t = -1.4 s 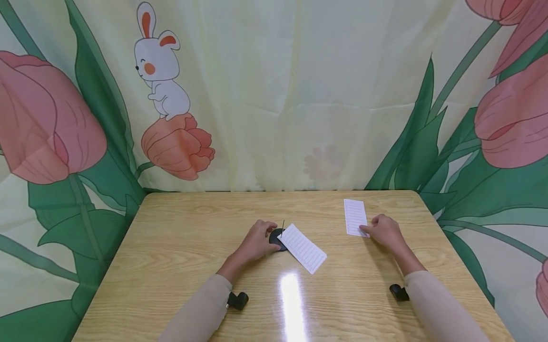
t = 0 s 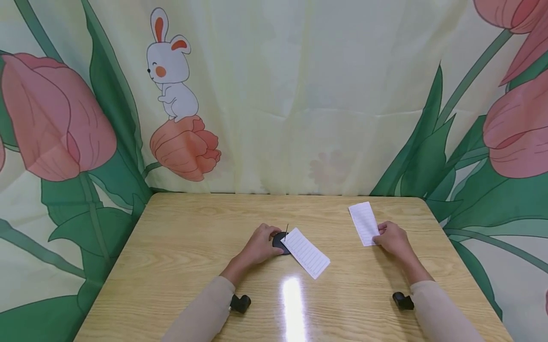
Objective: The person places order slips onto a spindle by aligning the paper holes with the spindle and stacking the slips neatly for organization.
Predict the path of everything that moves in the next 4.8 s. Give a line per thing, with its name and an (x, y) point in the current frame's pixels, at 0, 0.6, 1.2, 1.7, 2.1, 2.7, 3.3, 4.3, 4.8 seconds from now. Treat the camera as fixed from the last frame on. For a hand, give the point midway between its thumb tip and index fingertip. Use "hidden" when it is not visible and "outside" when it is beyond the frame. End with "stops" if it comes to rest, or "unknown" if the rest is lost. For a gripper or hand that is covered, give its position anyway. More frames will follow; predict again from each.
white lined order slip: (364, 223) (364, 222) (364, 213) (359, 205) (348, 204) (332, 213) (322, 218) (313, 229) (314, 230)
left hand: (285, 243) (286, 242) (286, 226) (288, 208) (300, 197) (309, 196) (302, 204) (292, 219) (292, 220)
right hand: (381, 237) (381, 230) (383, 222) (379, 213) (369, 210) (353, 217) (341, 223) (332, 229) (332, 231)

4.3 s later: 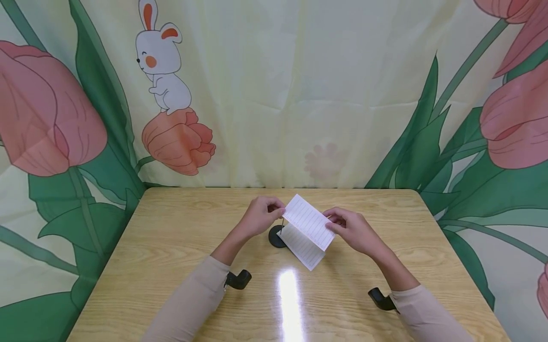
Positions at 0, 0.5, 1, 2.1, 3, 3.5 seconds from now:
white lined order slip: (309, 222) (310, 223) (309, 225) (307, 230) (303, 240) (302, 243)
left hand: (288, 213) (288, 214) (289, 214) (288, 218) (285, 227) (284, 230)
right hand: (328, 222) (328, 224) (328, 225) (324, 233) (319, 242) (318, 247)

